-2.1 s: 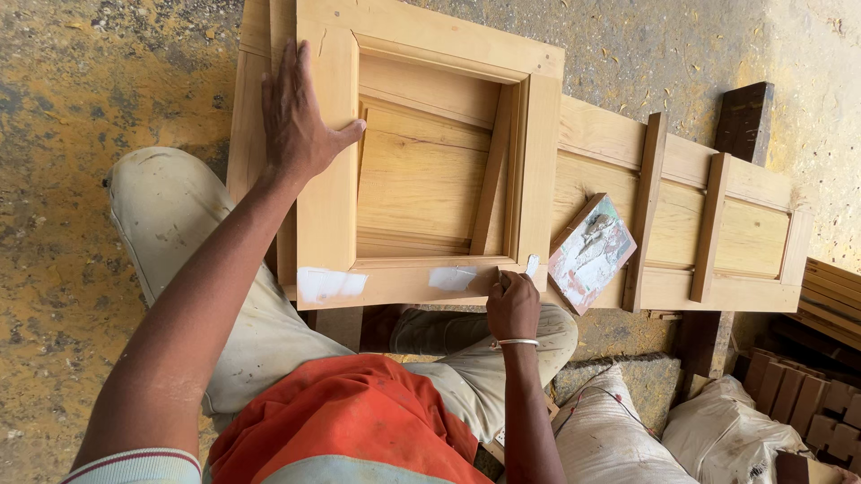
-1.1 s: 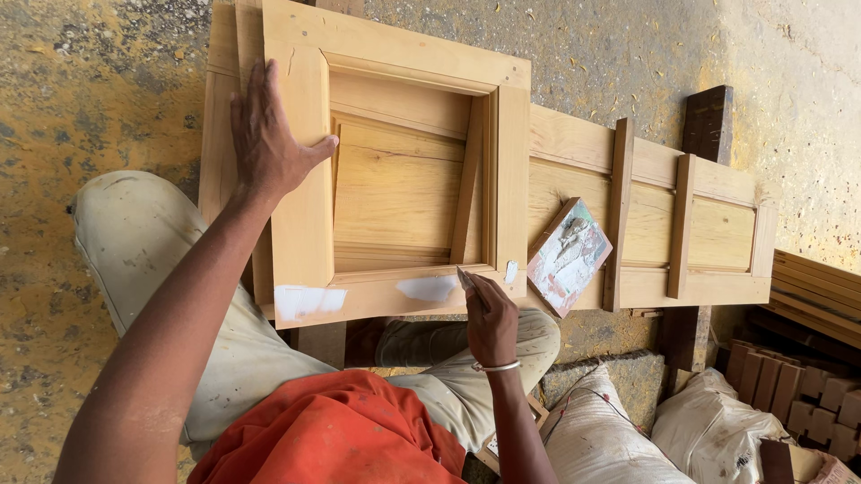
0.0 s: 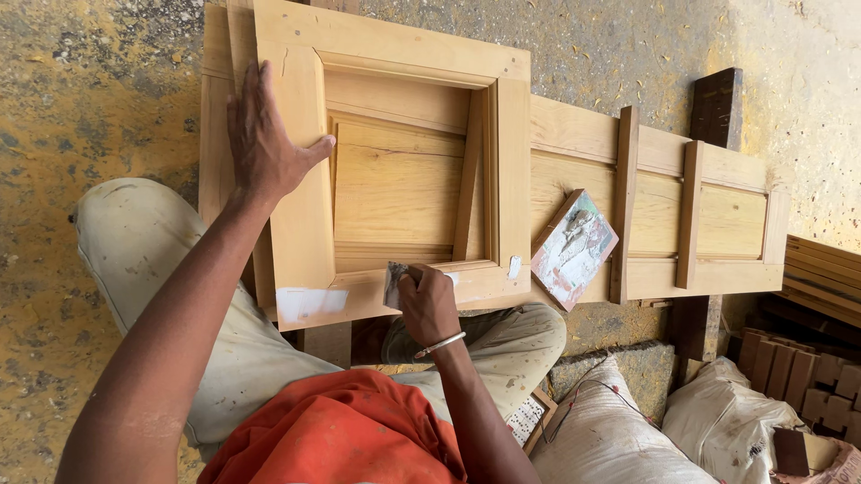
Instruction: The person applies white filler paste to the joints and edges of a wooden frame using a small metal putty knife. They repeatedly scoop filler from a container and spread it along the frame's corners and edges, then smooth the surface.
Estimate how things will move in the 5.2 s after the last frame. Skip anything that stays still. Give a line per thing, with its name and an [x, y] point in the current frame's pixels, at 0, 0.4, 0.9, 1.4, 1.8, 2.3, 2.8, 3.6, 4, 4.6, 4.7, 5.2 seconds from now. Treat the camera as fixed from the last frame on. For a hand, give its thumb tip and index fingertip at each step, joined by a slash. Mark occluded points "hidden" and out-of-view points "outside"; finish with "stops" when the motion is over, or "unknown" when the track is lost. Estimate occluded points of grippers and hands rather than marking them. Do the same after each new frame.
square wooden frame: [400, 167] [400, 170] [401, 166] [401, 169] [406, 170] [428, 164] [441, 155] [416, 123] [404, 121] [402, 129] [395, 130] [384, 140]
small metal putty knife: [397, 285] [464, 265] [439, 254] [495, 257] [496, 297] [498, 301] [488, 293] [508, 246] [471, 267] [477, 256] [472, 257] [418, 323]
left hand: [331, 141]/[263, 61] [332, 144]/[265, 64] [330, 141]/[261, 60] [331, 140]/[263, 59] [332, 136]/[267, 58] [348, 129]/[283, 53] [362, 136]/[291, 74] [336, 167]/[283, 143] [369, 178]/[352, 181] [372, 183]/[361, 189] stops
right hand: [408, 275]/[417, 291] [474, 257]/[477, 274] [447, 247]/[453, 263] [503, 249]/[499, 264] [500, 300]/[494, 303] [499, 300]/[495, 304] [492, 297]/[484, 295] [519, 245]/[512, 234] [476, 292]/[471, 267] [482, 258]/[477, 247] [476, 262]/[468, 250] [430, 324]/[420, 317]

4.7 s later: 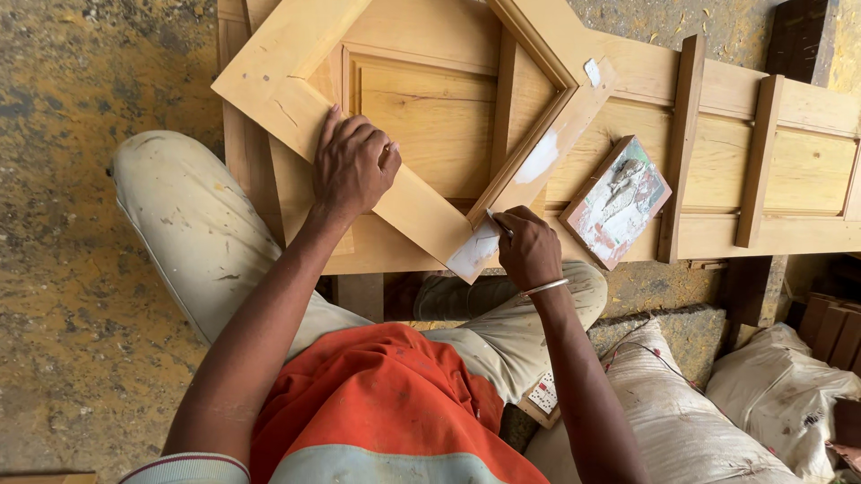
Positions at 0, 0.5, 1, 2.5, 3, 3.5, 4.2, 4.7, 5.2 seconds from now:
square wooden frame: [420, 83] [409, 94] [407, 94] [412, 105] [412, 98] [412, 97] [404, 100] [409, 106] [405, 97]
small metal putty knife: [499, 223] [440, 290] [489, 245] [461, 259] [475, 244] [495, 250] [510, 244] [462, 246] [492, 243]
right hand: [503, 229]/[496, 217] [453, 293]/[442, 285] [498, 260]/[489, 245] [471, 268]/[466, 263] [483, 258]/[475, 240] [496, 258]/[492, 250] [512, 240]/[517, 257] [474, 256]/[463, 243] [503, 247]/[493, 246]

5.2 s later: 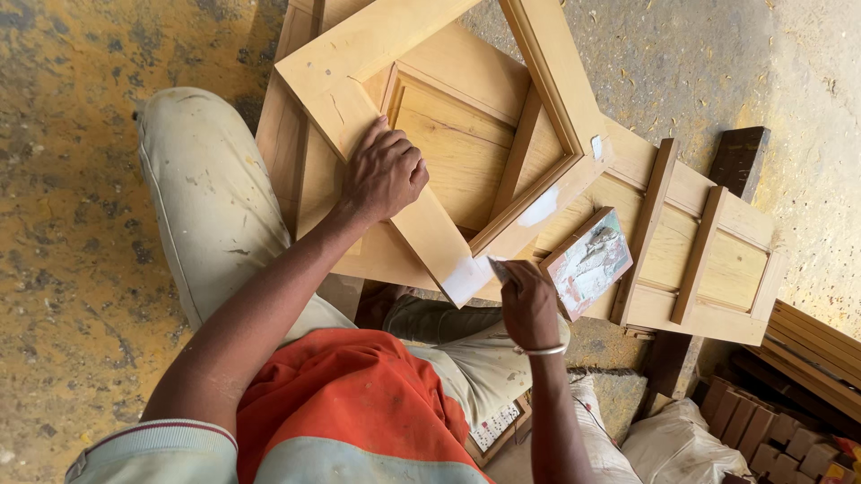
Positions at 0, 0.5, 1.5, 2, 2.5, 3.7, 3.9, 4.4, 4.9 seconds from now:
square wooden frame: [451, 121] [451, 115] [465, 101] stops
small metal putty knife: [500, 270] [436, 323] [524, 290] [467, 309] [537, 303] [444, 160] [469, 127] stops
left hand: [423, 160]/[410, 165] [424, 157]/[413, 162] [425, 151]/[414, 158] [420, 147]/[411, 150] [459, 228]/[453, 222] [441, 165]/[412, 186] [466, 132]/[436, 145] [463, 130]/[440, 141] [466, 132]/[443, 142]
right hand: [511, 275]/[501, 273] [452, 325]/[438, 320] [531, 294]/[524, 291] [478, 317]/[473, 322] [548, 305]/[540, 295] [511, 270]/[498, 245] [495, 250]/[481, 236] [495, 269]/[478, 237] [502, 258]/[491, 231]

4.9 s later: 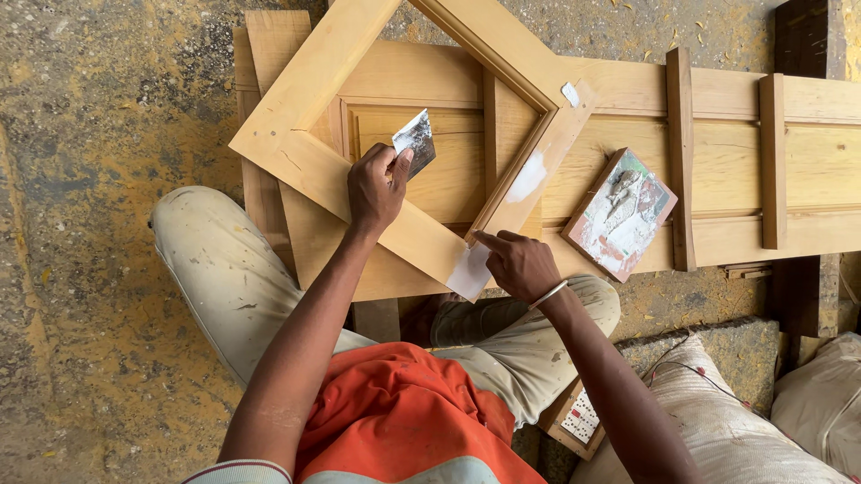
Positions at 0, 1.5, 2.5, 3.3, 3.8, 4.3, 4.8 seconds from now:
small metal putty knife: [413, 144] [416, 142] [414, 144] [416, 148] [411, 146] [502, 204] [496, 212]
left hand: [411, 151]/[397, 167] [410, 149]/[396, 167] [409, 149]/[393, 170] [411, 154]/[397, 171] [409, 153]/[395, 169] [483, 213]/[483, 231] [296, 115]/[245, 78]
right hand: [497, 255]/[478, 232] [495, 239]/[483, 237] [495, 247]/[474, 223] [486, 266]/[475, 252] [491, 243]/[474, 234] [498, 226]/[496, 218] [500, 215]/[513, 209]

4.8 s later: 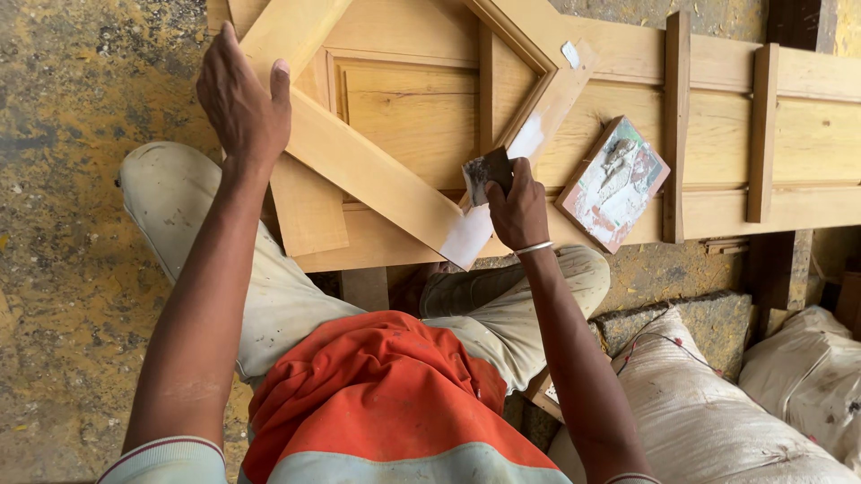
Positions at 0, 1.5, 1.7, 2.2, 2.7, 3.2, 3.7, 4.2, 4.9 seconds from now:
square wooden frame: [414, 70] [391, 74] [403, 76] [410, 72] [422, 66] [436, 82] [437, 84] [422, 75] [403, 76]
small metal putty knife: [488, 176] [504, 175] [499, 201] [471, 217] [523, 244] [533, 237] [555, 148] [534, 164] [510, 163]
left hand: [277, 65]/[220, 19] [276, 64]/[234, 33] [275, 65]/[237, 38] [275, 58]/[236, 31] [281, 68]/[239, 35] [299, 81]/[255, 47] [299, 80]/[257, 48] [293, 74]/[248, 39] [286, 68]/[237, 32]
right hand: [492, 179]/[506, 173] [503, 178]/[503, 184] [511, 206]/[510, 198] [484, 226]/[474, 218] [527, 253]/[526, 253] [550, 237]/[543, 231] [561, 164]/[563, 147] [545, 167]/[540, 160] [523, 170]/[516, 167]

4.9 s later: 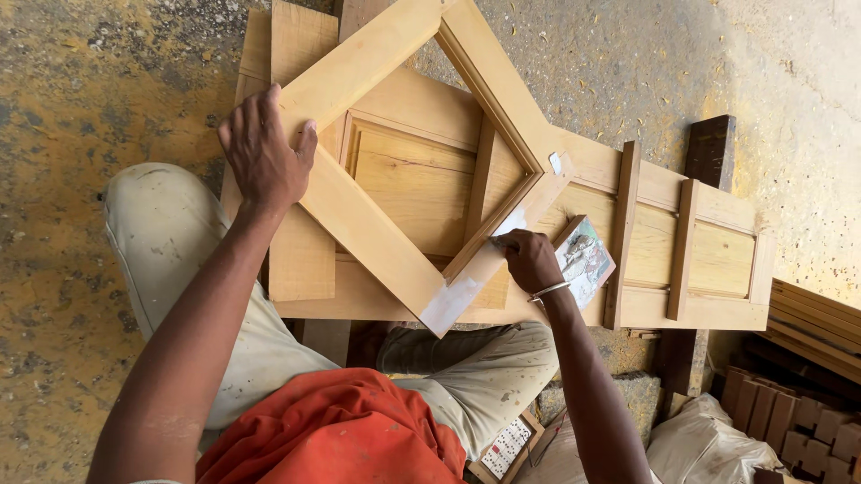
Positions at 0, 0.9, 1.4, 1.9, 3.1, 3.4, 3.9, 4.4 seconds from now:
square wooden frame: [424, 155] [421, 161] [413, 182] [455, 120] [705, 283] [658, 294] [620, 293] [602, 305]
small metal putty knife: [498, 241] [501, 237] [582, 279] [569, 373] [535, 259] [520, 246] [497, 226] [477, 208]
left hand: [310, 126]/[272, 86] [307, 127]/[270, 88] [335, 155]/[286, 104] [385, 61]/outside [512, 328]/[549, 246] [435, 384]/[443, 275] [413, 409]/[447, 290] [446, 403]/[487, 325]
right hand: [510, 249]/[502, 244] [507, 228]/[506, 225] [583, 285]/[585, 279] [574, 375]/[575, 370] [533, 262]/[526, 254] [524, 245]/[522, 245] [495, 249]/[506, 232] [478, 205]/[481, 205]

